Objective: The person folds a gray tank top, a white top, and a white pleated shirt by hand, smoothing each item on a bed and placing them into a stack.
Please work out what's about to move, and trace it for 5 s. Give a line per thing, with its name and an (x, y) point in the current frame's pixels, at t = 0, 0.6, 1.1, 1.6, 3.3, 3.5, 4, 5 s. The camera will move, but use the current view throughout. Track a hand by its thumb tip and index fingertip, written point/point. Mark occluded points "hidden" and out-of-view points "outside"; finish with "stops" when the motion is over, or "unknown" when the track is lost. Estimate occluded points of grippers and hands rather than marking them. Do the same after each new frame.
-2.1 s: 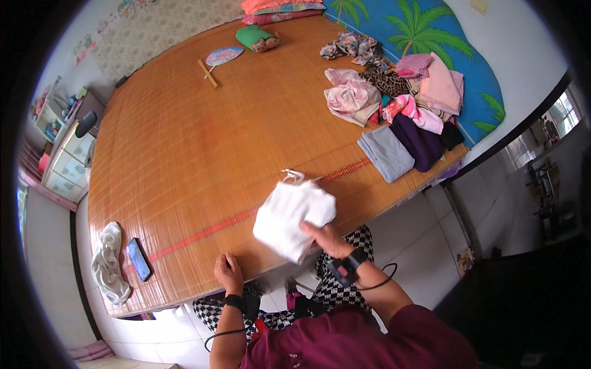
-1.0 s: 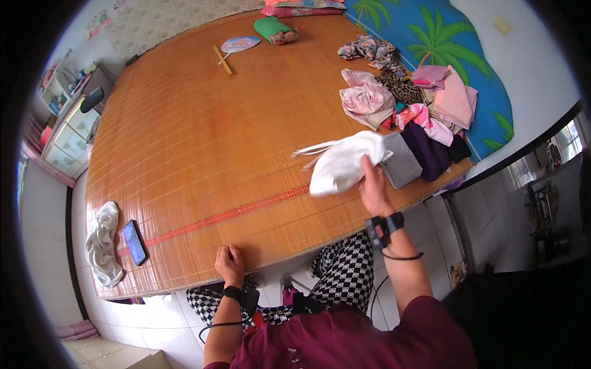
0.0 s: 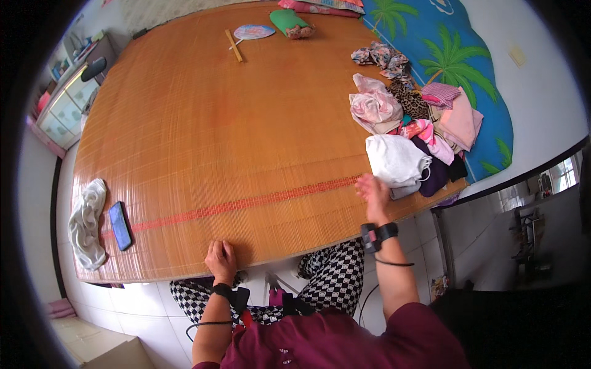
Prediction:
white pleated shirt: (87, 224) (87, 224) (87, 224) (83, 221) (213, 202) (224, 205) (236, 207) (273, 204)
left hand: (225, 242)/(223, 249) (215, 239)/(214, 241) (115, 258)/(103, 253) (84, 240)/(86, 238) (214, 227)/(207, 218) (282, 262)/(281, 249) (297, 280)/(303, 271) (247, 171)/(248, 154)
right hand: (374, 174)/(366, 175) (261, 211)/(260, 192) (266, 211)/(265, 193) (265, 214)/(263, 196) (264, 207)/(260, 195) (278, 203)/(273, 201) (292, 233)/(289, 232) (321, 209)/(332, 195)

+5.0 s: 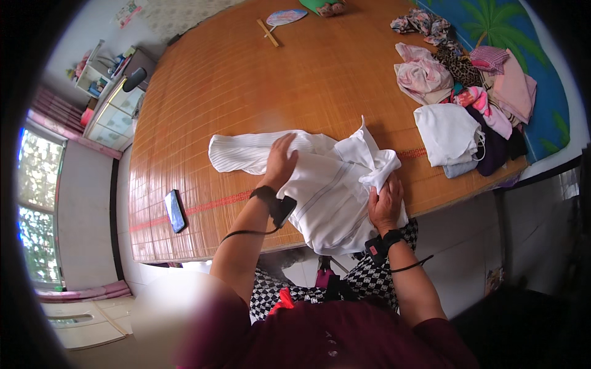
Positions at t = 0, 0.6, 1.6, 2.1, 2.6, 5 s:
white pleated shirt: (323, 184) (320, 187) (263, 192) (223, 158) (208, 151) (205, 182)
left hand: (295, 152)/(294, 136) (285, 150)/(283, 149) (132, 168)/(136, 164) (66, 157)/(71, 147) (62, 157)/(62, 141) unknown
right hand: (372, 189)/(383, 174) (371, 188)/(382, 174) (363, 98)/(357, 89) outside outside unknown

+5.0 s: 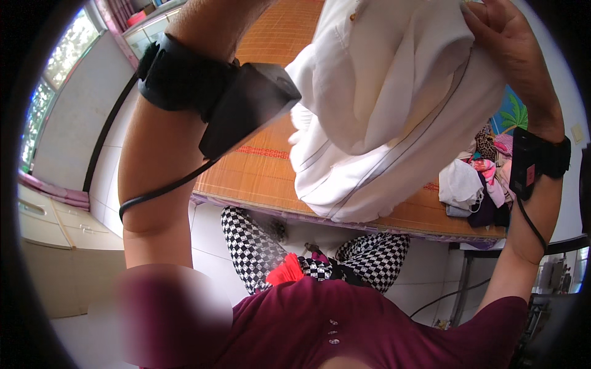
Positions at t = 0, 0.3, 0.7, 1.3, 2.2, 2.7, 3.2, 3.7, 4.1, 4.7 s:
white pleated shirt: (383, 111) (384, 118) (338, 147) (317, 173) (310, 172) (309, 172) (312, 172) (315, 173) (313, 172) (353, 92)
right hand: (451, 1)/outside (464, 33)/(446, 22) (430, 142)/(429, 134) (393, 198)/(389, 190) (382, 196)/(384, 191) (381, 197)/(383, 194) (384, 187)/(387, 185) (382, 196)/(377, 187) (384, 187)/(384, 183) (501, 39)/(499, 37)

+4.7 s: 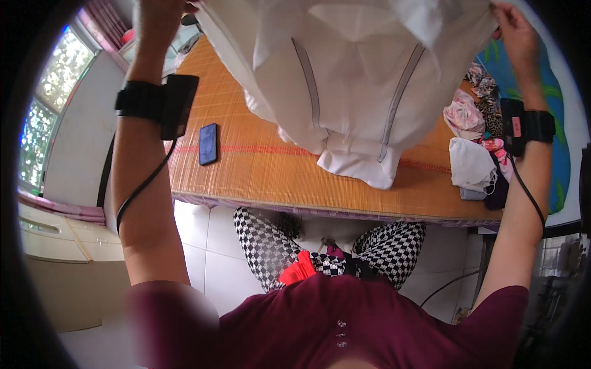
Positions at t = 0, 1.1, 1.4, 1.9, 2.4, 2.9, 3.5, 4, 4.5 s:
white pleated shirt: (346, 78) (365, 63) (357, 60) (340, 71) (369, 87) (369, 82) (385, 45) (342, 73) (358, 74)
left hand: outside outside outside outside outside (305, 4)/outside unknown

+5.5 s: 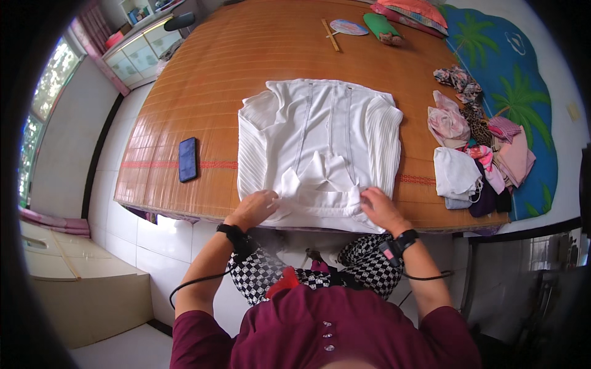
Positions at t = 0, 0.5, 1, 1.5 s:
left hand: (275, 204)/(273, 199) (253, 192)/(247, 188) (261, 201)/(255, 186) (325, 207)/(328, 192)
right hand: (364, 207)/(364, 195) (365, 218)/(368, 197) (373, 224)/(381, 207) (372, 224)/(378, 207)

